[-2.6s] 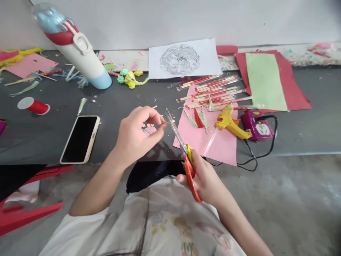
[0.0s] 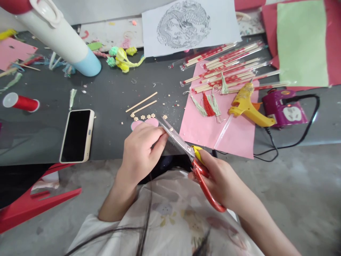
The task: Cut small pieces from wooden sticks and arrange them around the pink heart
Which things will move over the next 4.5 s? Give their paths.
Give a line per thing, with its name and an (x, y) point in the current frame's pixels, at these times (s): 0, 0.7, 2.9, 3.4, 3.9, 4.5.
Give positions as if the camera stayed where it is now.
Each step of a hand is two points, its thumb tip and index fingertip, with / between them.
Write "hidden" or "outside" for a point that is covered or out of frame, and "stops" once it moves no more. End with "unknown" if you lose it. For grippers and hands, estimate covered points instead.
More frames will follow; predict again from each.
scissors with red and yellow handles: (192, 154) (191, 155) hidden hidden (181, 134) (187, 150)
short wooden stick: (167, 132) (169, 131) hidden hidden (159, 103) (163, 130)
left hand: (164, 134)/(166, 142) (167, 132)/(166, 144) (231, 146)/(227, 144) (235, 141)/(230, 145) (156, 109)/(154, 99) (157, 132)/(164, 136)
right hand: (189, 171)/(205, 171) (186, 174)/(197, 170) unknown

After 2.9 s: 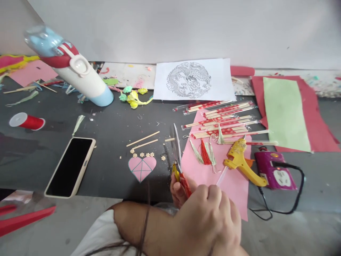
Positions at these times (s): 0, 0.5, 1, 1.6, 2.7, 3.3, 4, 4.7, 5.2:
scissors with red and yellow handles: hidden hidden (178, 190) (183, 212) (183, 209) (186, 211) (186, 208) (187, 213) (185, 210)
short wooden stick: hidden hidden (162, 160) (162, 196) (163, 193) (165, 198) (167, 194) (168, 196) (167, 192)
left hand: (227, 211)/(223, 207) (231, 212)/(226, 216) (159, 170)/(159, 161) (156, 196)/(163, 204) (162, 193)/(160, 204) (166, 199)/(159, 213) (167, 195)/(167, 202) (166, 198)/(166, 207) (167, 195)/(162, 205)

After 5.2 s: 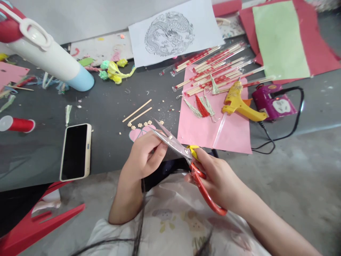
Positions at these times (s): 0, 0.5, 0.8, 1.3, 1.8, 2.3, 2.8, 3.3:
scissors with red and yellow handles: (190, 156) (190, 156) (191, 157) (190, 158) (194, 158) (199, 156) (195, 157) (195, 155)
short wooden stick: (167, 140) (168, 141) (168, 142) (166, 140) (171, 134) stops
left hand: (166, 141)/(164, 153) (168, 141)/(165, 158) (168, 142)/(167, 157) (168, 138)/(162, 155) (169, 136)/(170, 148) (170, 136)/(173, 138) (171, 139)/(173, 141) (173, 138)/(174, 140)
right hand: (182, 171)/(200, 169) (183, 174)/(199, 167) (184, 177)/(200, 169) (181, 173)/(198, 169) (186, 171)/(188, 170) (202, 172)/(187, 168) (197, 178)/(190, 174) (195, 171)/(189, 171)

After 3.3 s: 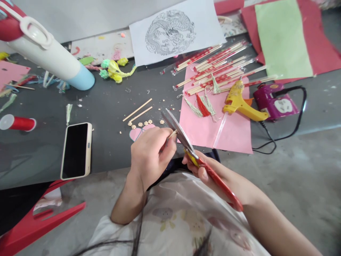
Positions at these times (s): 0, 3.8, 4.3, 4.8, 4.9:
scissors with red and yellow handles: (195, 154) (170, 108) (148, 113) (158, 114) (159, 114)
short wooden stick: (172, 134) (156, 82) (130, 82) (143, 84) (145, 84)
left hand: (173, 137)/(174, 139) (164, 124)/(166, 136) (130, 151)/(135, 155) (124, 142)/(127, 147) (126, 139)/(128, 145)
right hand: (195, 170)/(189, 170) (165, 121)/(177, 135) (139, 129)/(154, 139) (145, 128)/(162, 139) (145, 127)/(163, 138)

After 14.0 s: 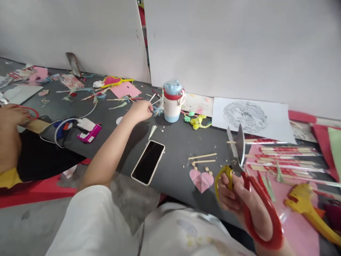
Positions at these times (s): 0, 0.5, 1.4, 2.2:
scissors with red and yellow handles: (238, 168) (275, 205) (276, 209) (267, 209)
short wooden stick: (231, 142) (265, 176) (269, 179) (254, 176)
left hand: (150, 115)/(152, 112) (217, 176)/(223, 172) (214, 177)/(215, 172) (250, 182)/(253, 175)
right hand: (233, 179)/(224, 187) (273, 219)/(262, 223) (270, 220)/(264, 226) (257, 219)/(257, 221)

